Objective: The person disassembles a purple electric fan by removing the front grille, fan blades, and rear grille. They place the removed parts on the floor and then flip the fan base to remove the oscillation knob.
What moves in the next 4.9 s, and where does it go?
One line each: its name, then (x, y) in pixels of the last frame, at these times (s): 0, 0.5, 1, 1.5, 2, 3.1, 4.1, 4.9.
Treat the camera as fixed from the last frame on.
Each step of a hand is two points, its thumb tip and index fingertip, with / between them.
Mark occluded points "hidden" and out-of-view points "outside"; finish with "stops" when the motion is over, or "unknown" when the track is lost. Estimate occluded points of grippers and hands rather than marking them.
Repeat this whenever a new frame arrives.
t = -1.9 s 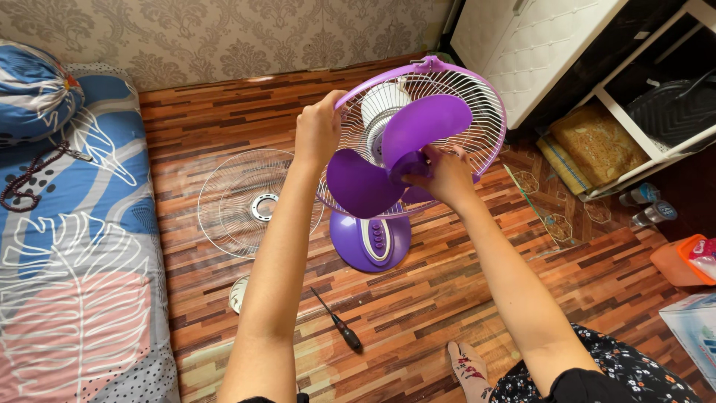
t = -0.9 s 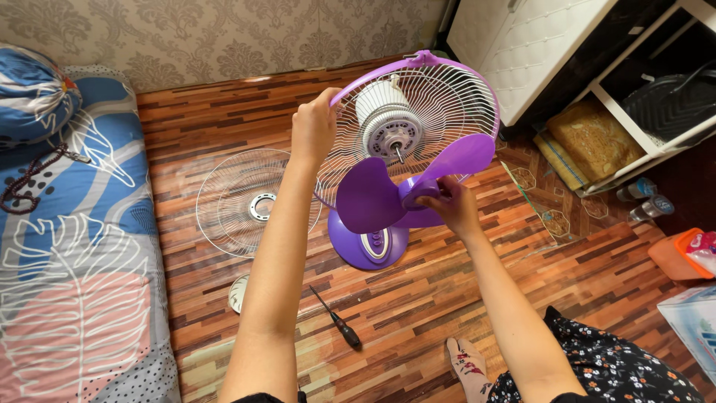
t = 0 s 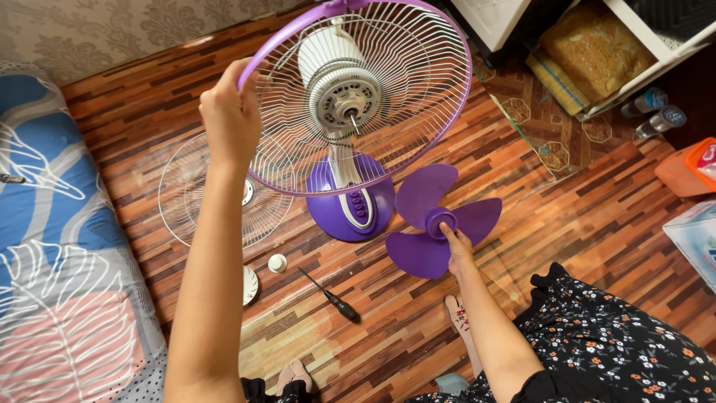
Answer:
purple three-blade fan propeller: (441, 223) (444, 196) (447, 184) (449, 180) (445, 191) stops
purple-rimmed rear wire grille: (356, 94) (356, 72) (357, 68) (356, 71) (358, 86) (354, 100) stops
left hand: (250, 75)/(256, 66) (259, 60)/(261, 58) (265, 53)/(267, 51) (260, 55)/(258, 52) (255, 68)/(258, 56) (260, 76)/(262, 58) stops
right hand: (442, 223)/(440, 223) (445, 199)/(442, 198) (449, 185)/(446, 188) (451, 184)/(459, 182) (463, 147)/(466, 146) (339, 111)/(366, 99) (337, 113)/(358, 104) (332, 119)/(353, 100)

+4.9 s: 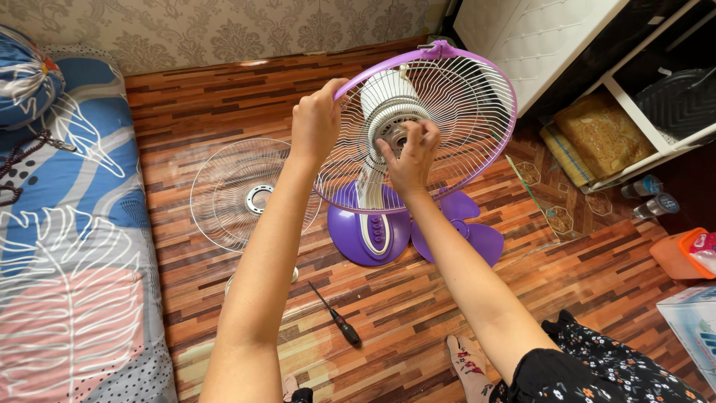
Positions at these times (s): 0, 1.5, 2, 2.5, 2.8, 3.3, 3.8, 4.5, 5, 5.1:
right hand: (381, 142)/(405, 130) (393, 131)/(417, 129) (394, 149)/(399, 126) (419, 132)/(403, 141) (414, 129)/(404, 136) (391, 134)/(410, 126) (409, 129)/(417, 132) (404, 131)/(415, 129) (390, 146)/(392, 132) (389, 147)/(391, 131)

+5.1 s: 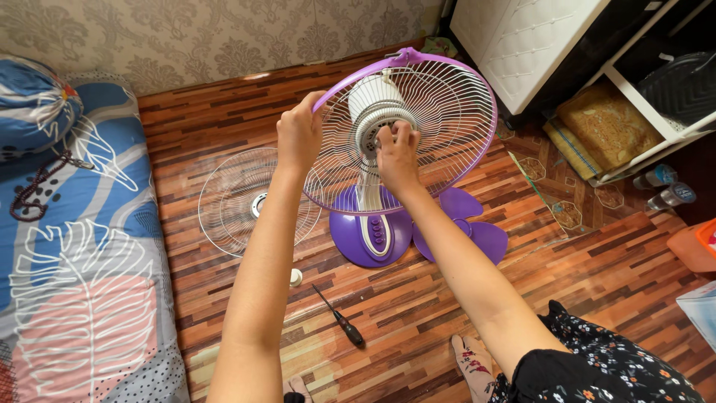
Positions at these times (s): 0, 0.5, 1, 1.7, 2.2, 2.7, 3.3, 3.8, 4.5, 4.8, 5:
right hand: (380, 152)/(380, 136) (375, 148)/(396, 130) (389, 139)/(400, 130) (390, 147)/(379, 136) (412, 145)/(408, 146) (402, 141)/(400, 137) (386, 155)/(376, 148) (409, 139)/(404, 143) (390, 134)/(401, 136) (380, 139)/(396, 130) (378, 148)/(388, 133)

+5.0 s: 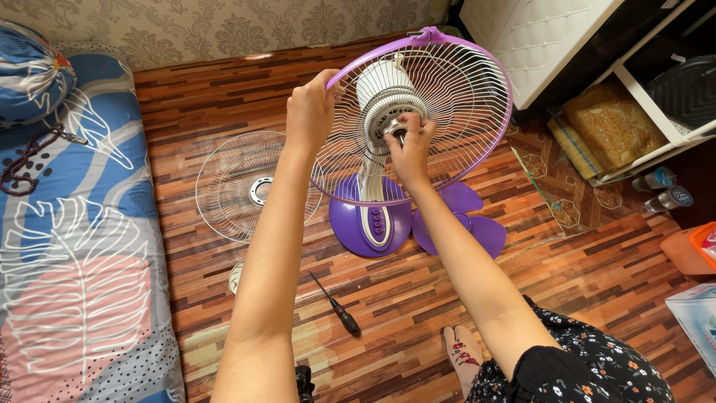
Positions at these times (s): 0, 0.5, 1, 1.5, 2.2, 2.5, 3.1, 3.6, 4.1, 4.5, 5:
right hand: (386, 136)/(399, 121) (389, 146)/(388, 122) (396, 133)/(418, 123) (410, 128)/(412, 122) (403, 137)/(399, 122) (414, 127)/(414, 123) (410, 124)/(401, 119) (395, 136)/(394, 127) (419, 125)/(403, 130) (418, 123)/(410, 125) (402, 122)/(407, 119)

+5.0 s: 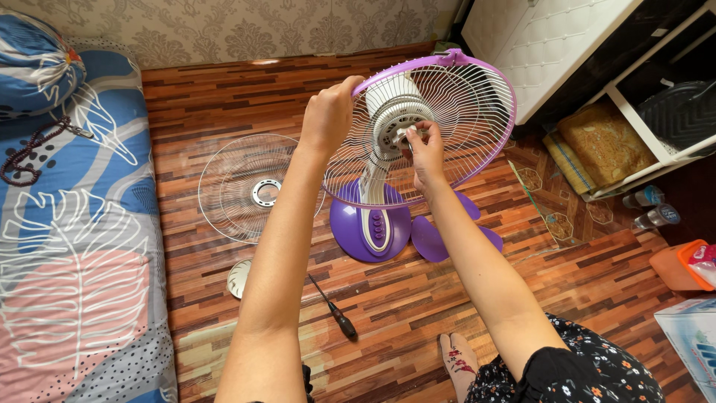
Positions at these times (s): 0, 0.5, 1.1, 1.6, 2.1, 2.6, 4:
purple-rimmed rear wire grille: (418, 130) (417, 128) (418, 129) (419, 129) (418, 129) (417, 128) (413, 154)
white scalloped plastic lock nut: (407, 137) (407, 134) (407, 136) (408, 135) (407, 141) (412, 156) (333, 263)
left hand: (351, 92)/(360, 80) (350, 91)/(360, 79) (350, 91)/(360, 79) (351, 92)/(361, 79) (351, 92)/(361, 79) (355, 90)/(358, 79) (231, 233)/(226, 211)
right hand: (409, 129)/(414, 127) (418, 124)/(424, 120) (422, 126)/(406, 130) (401, 133)/(412, 125) (402, 153)/(402, 145) (402, 159)/(408, 152) (348, 253)/(345, 248)

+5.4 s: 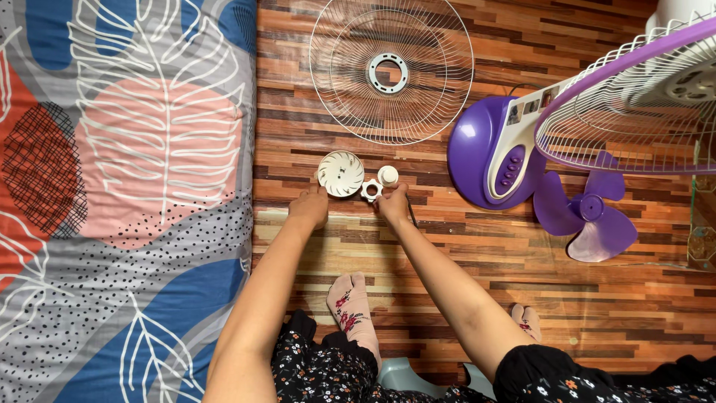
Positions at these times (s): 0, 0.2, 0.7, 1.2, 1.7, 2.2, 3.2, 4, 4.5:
purple-rimmed rear wire grille: (649, 101) (649, 101) (649, 101) (649, 101) (649, 101) outside (696, 70) (686, 67) (685, 70)
left hand: (319, 207)/(320, 192) (318, 204)/(321, 190) (320, 196)/(322, 184) (379, 175)/(381, 156) (556, 94)/(572, 36) outside outside outside outside
right hand: (378, 196)/(392, 185) (380, 199)/(394, 182) (386, 205)/(392, 186) (438, 197)/(437, 186) (566, 163)/(564, 147) outside outside outside outside

